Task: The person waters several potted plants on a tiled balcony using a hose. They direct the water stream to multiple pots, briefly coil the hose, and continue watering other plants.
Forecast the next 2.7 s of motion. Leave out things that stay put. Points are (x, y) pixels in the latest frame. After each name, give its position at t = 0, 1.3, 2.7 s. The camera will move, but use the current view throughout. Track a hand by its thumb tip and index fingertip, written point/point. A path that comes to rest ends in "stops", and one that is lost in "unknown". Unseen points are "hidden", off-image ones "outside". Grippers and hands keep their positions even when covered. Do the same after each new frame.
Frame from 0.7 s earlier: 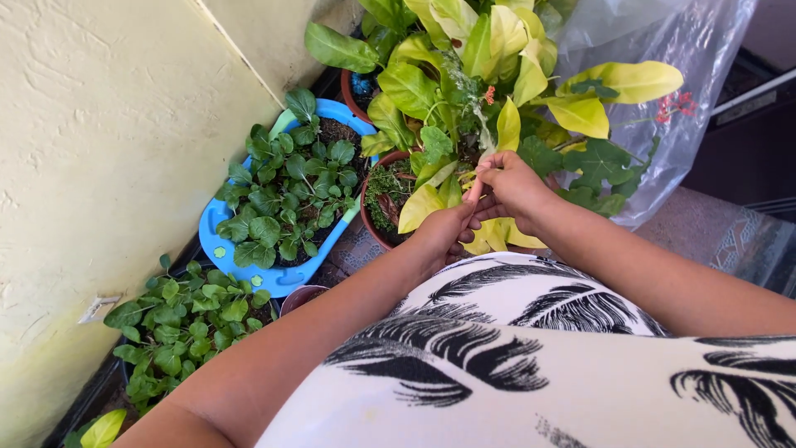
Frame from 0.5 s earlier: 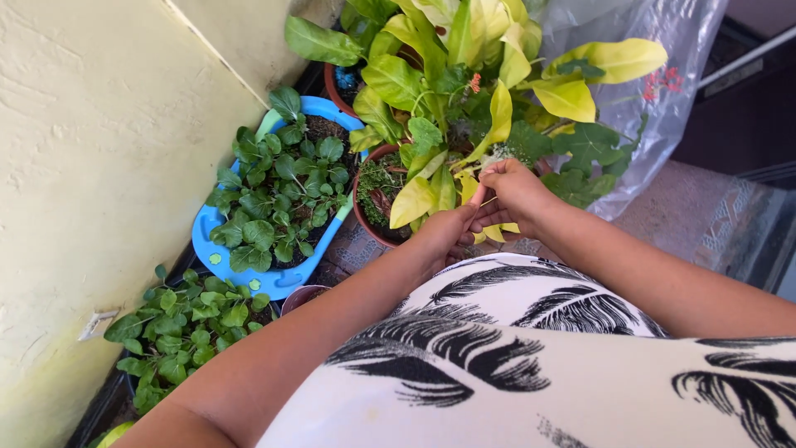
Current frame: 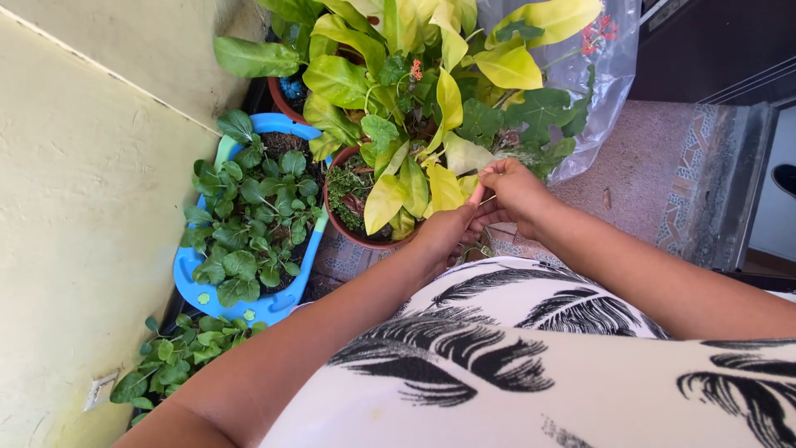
thin garden hose: (484, 202) (485, 218) (476, 213)
right hand: (482, 173)/(484, 174) (480, 196)/(477, 205) (470, 186)/(475, 187)

